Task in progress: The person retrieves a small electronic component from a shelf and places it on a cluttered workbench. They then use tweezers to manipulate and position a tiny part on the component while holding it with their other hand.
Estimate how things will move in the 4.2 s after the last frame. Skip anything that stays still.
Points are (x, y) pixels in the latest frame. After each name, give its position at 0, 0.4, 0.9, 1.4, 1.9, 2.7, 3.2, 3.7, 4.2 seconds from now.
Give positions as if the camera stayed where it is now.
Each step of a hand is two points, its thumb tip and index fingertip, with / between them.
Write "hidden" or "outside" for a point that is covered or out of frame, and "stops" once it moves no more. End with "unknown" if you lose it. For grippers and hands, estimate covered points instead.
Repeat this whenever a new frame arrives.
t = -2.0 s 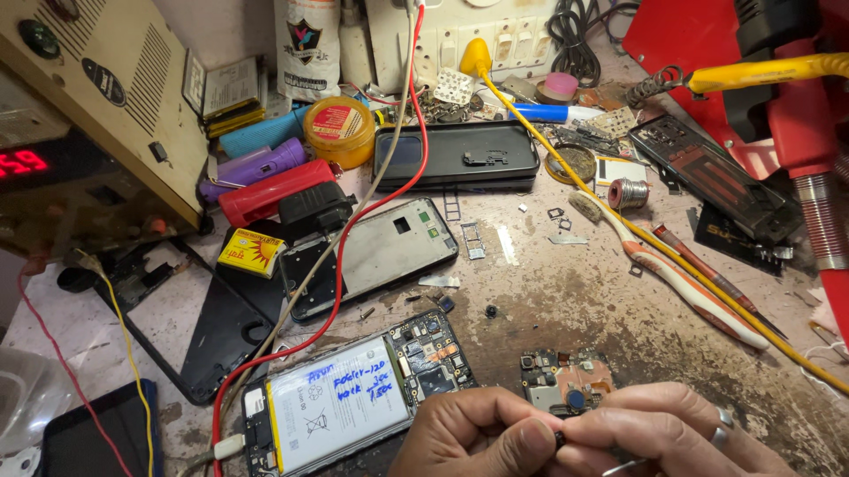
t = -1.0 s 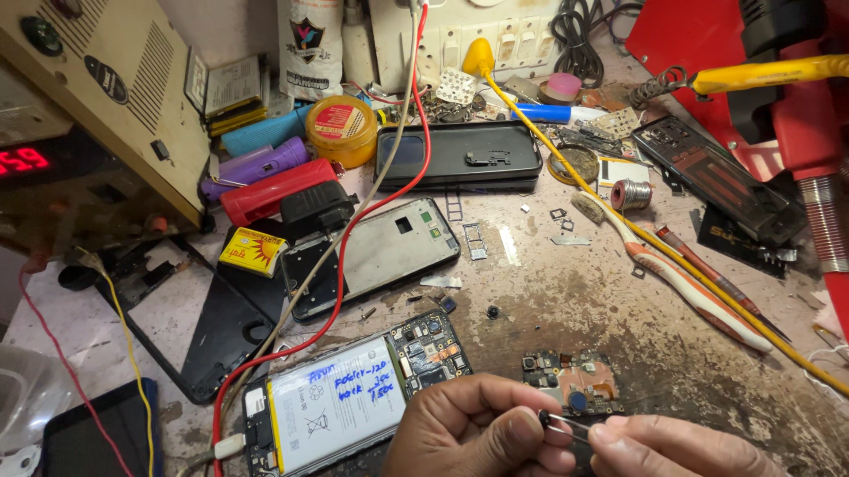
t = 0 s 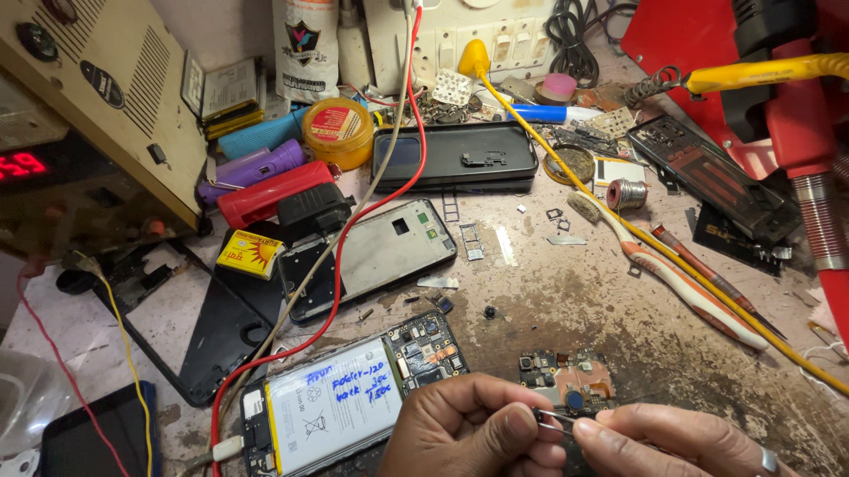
curved metal tweezers: (570, 423) (570, 420) (572, 423) (593, 430) (646, 427) hidden hidden hidden hidden
tiny black camera module: (536, 415) (533, 410) (536, 415) (539, 421) (547, 431) stops
left hand: (520, 411)/(537, 408) (519, 409)/(532, 405) (521, 411)/(535, 404) (521, 415)/(535, 413) (529, 417)/(543, 430) stops
right hand: outside/(588, 454) outside/(589, 451) outside/(584, 454) (606, 449)/(614, 421) (613, 467)/(591, 440) (584, 455)/(596, 421) (566, 437)/(581, 420) (555, 429)/(577, 413) (552, 440)/(567, 417)

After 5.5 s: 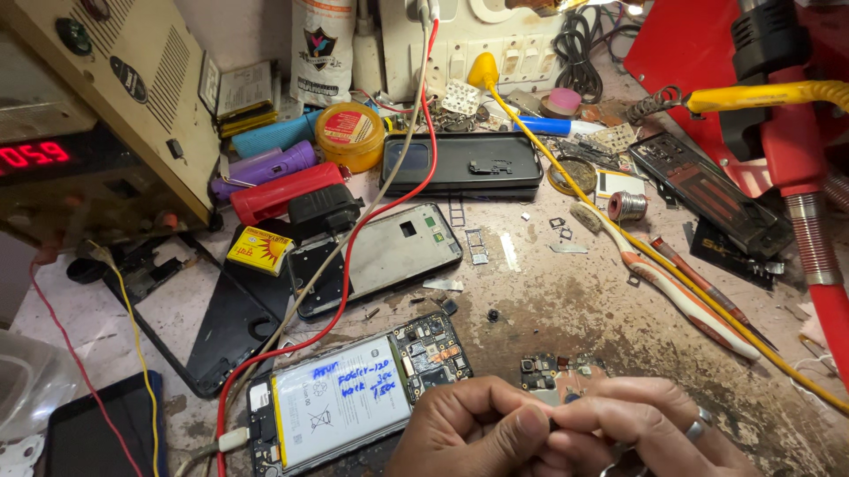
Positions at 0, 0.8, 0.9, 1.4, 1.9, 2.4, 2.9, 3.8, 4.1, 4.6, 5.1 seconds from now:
curved metal tweezers: (606, 470) (615, 463) (617, 462) (623, 458) hidden hidden hidden (634, 452) (697, 422) (812, 367) hidden
tiny black lens barrel: hidden hidden hidden hidden hidden hidden hidden hidden (691, 423) (765, 363) (693, 354)
right hand: (559, 426)/(576, 407) (556, 427)/(575, 409) (559, 433)/(577, 412) (557, 431)/(571, 411) (552, 433)/(571, 409) (549, 435)/(566, 408) (552, 432)/(578, 416) (559, 428)/(580, 409) (692, 425)/(688, 394) (780, 371)/(757, 372) (728, 363)/(726, 345)

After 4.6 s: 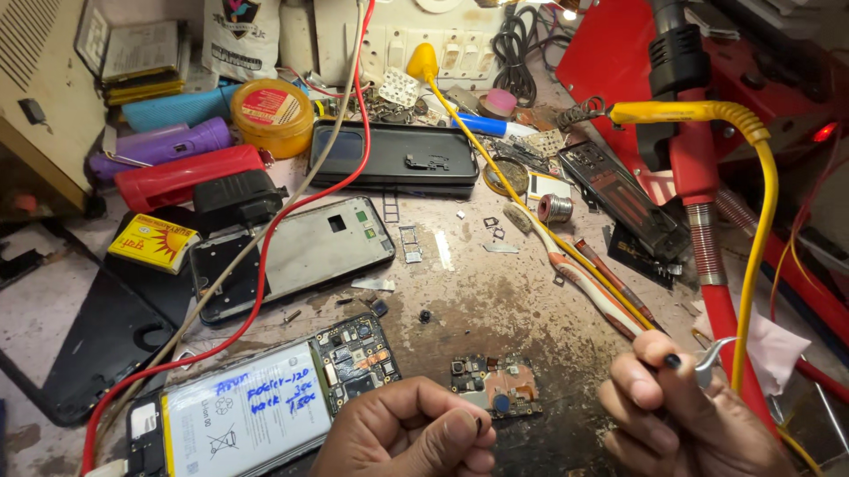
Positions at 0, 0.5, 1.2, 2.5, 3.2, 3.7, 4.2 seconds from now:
curved metal tweezers: (708, 363) hidden hidden (579, 462) (415, 296) (398, 302) (398, 301)
tiny black camera module: (479, 425) (485, 427) (484, 437) (507, 436) hidden hidden hidden
tiny black lens barrel: (673, 360) (610, 352) (553, 320) stops
left hand: (463, 412)/(471, 425) (466, 415)/(476, 428) (469, 421)/(479, 430) (482, 437)/(484, 436) (345, 465)/(301, 325) (338, 449)/(298, 309) (337, 458)/(302, 337)
right hand: (683, 368)/(664, 369) (639, 360)/(637, 343) (598, 396)/(606, 367) outside/(531, 426) (374, 334)/(386, 316) (363, 339)/(379, 326) (365, 342)/(371, 330)

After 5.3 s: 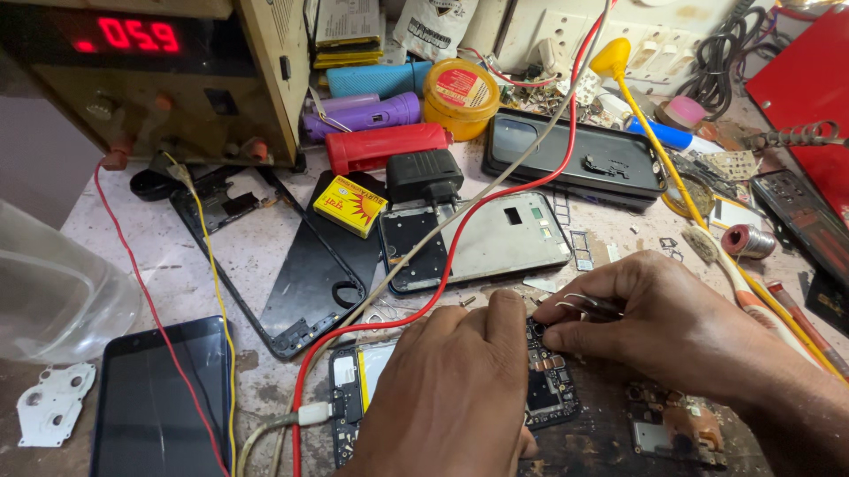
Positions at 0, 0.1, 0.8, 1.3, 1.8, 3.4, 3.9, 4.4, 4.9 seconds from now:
curved metal tweezers: (593, 306) (593, 307) (662, 361) outside (742, 430) (729, 421) (725, 416) (708, 419) (700, 397)
left hand: (519, 444)/(498, 319) (520, 444)/(500, 324) (517, 445)/(489, 311) (520, 447)/(496, 300) (587, 448)/(605, 432) unknown
right hand: (547, 339)/(548, 331) (548, 341)/(546, 330) (631, 391)/(623, 370) (781, 388)/(764, 339) (699, 428)/(711, 385) (715, 426)/(722, 388) (710, 420)/(719, 384) (702, 420)/(713, 402) (698, 411)/(710, 401)

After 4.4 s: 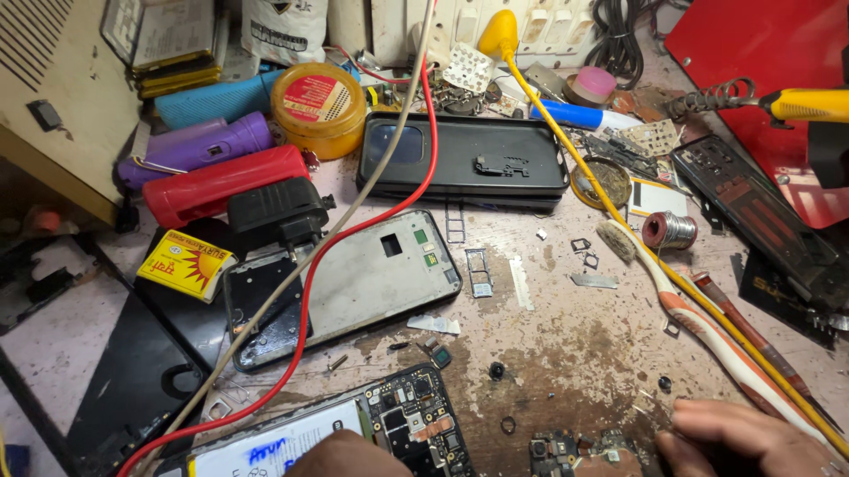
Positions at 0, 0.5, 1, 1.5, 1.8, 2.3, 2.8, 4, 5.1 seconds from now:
curved metal tweezers: (674, 427) (658, 411) (658, 413) (661, 415) (659, 414) (660, 414) (660, 413) (683, 425) hidden
small phone circuit board with copper foil: (586, 458) (586, 458) (586, 458) (586, 458) (586, 458) (586, 458) (586, 458) outside (661, 425)
left hand: (421, 476)/(425, 448) (427, 467)/(429, 411) (429, 463)/(431, 417) outside/(436, 425) outside/(449, 434) outside/(461, 444) outside/(447, 447) outside/(524, 472) (635, 423)/(662, 403)
right hand: (667, 429)/(678, 407) (657, 427)/(668, 416) (656, 425)/(668, 417) (659, 426)/(671, 420) (663, 428)/(676, 423) (667, 425)/(675, 421) (663, 424)/(680, 416) outside/(657, 433) (723, 462)/(734, 407)

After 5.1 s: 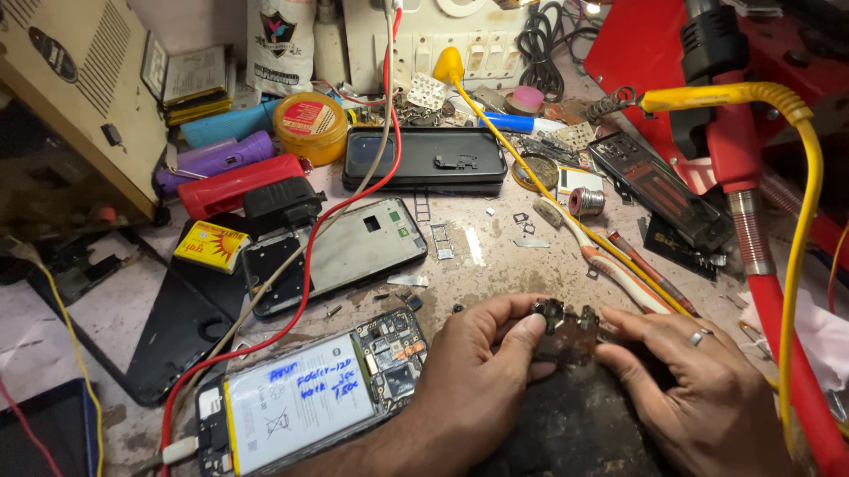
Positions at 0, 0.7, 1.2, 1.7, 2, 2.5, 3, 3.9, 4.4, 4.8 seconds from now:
small phone circuit board with copper foil: (566, 331) (573, 342) (567, 345) (563, 347) (562, 351) (564, 357) (562, 360) (560, 349) stops
left hand: (538, 319)/(561, 310) (538, 324)/(549, 323) (535, 323)/(551, 329) (530, 324)/(542, 330) (527, 322)/(533, 334) (527, 323)/(533, 332) (524, 329)/(530, 338) (521, 320)/(528, 332) (525, 319)/(531, 336) (527, 321)/(534, 337)
right hand: (608, 350)/(613, 311) (591, 371)/(596, 343) (584, 371)/(591, 343) (582, 384)/(583, 347) (588, 391)/(580, 358) (600, 394)/(577, 359) (620, 398)/(580, 360) (588, 388)/(592, 356) (576, 386)/(587, 358) (573, 388)/(586, 358)

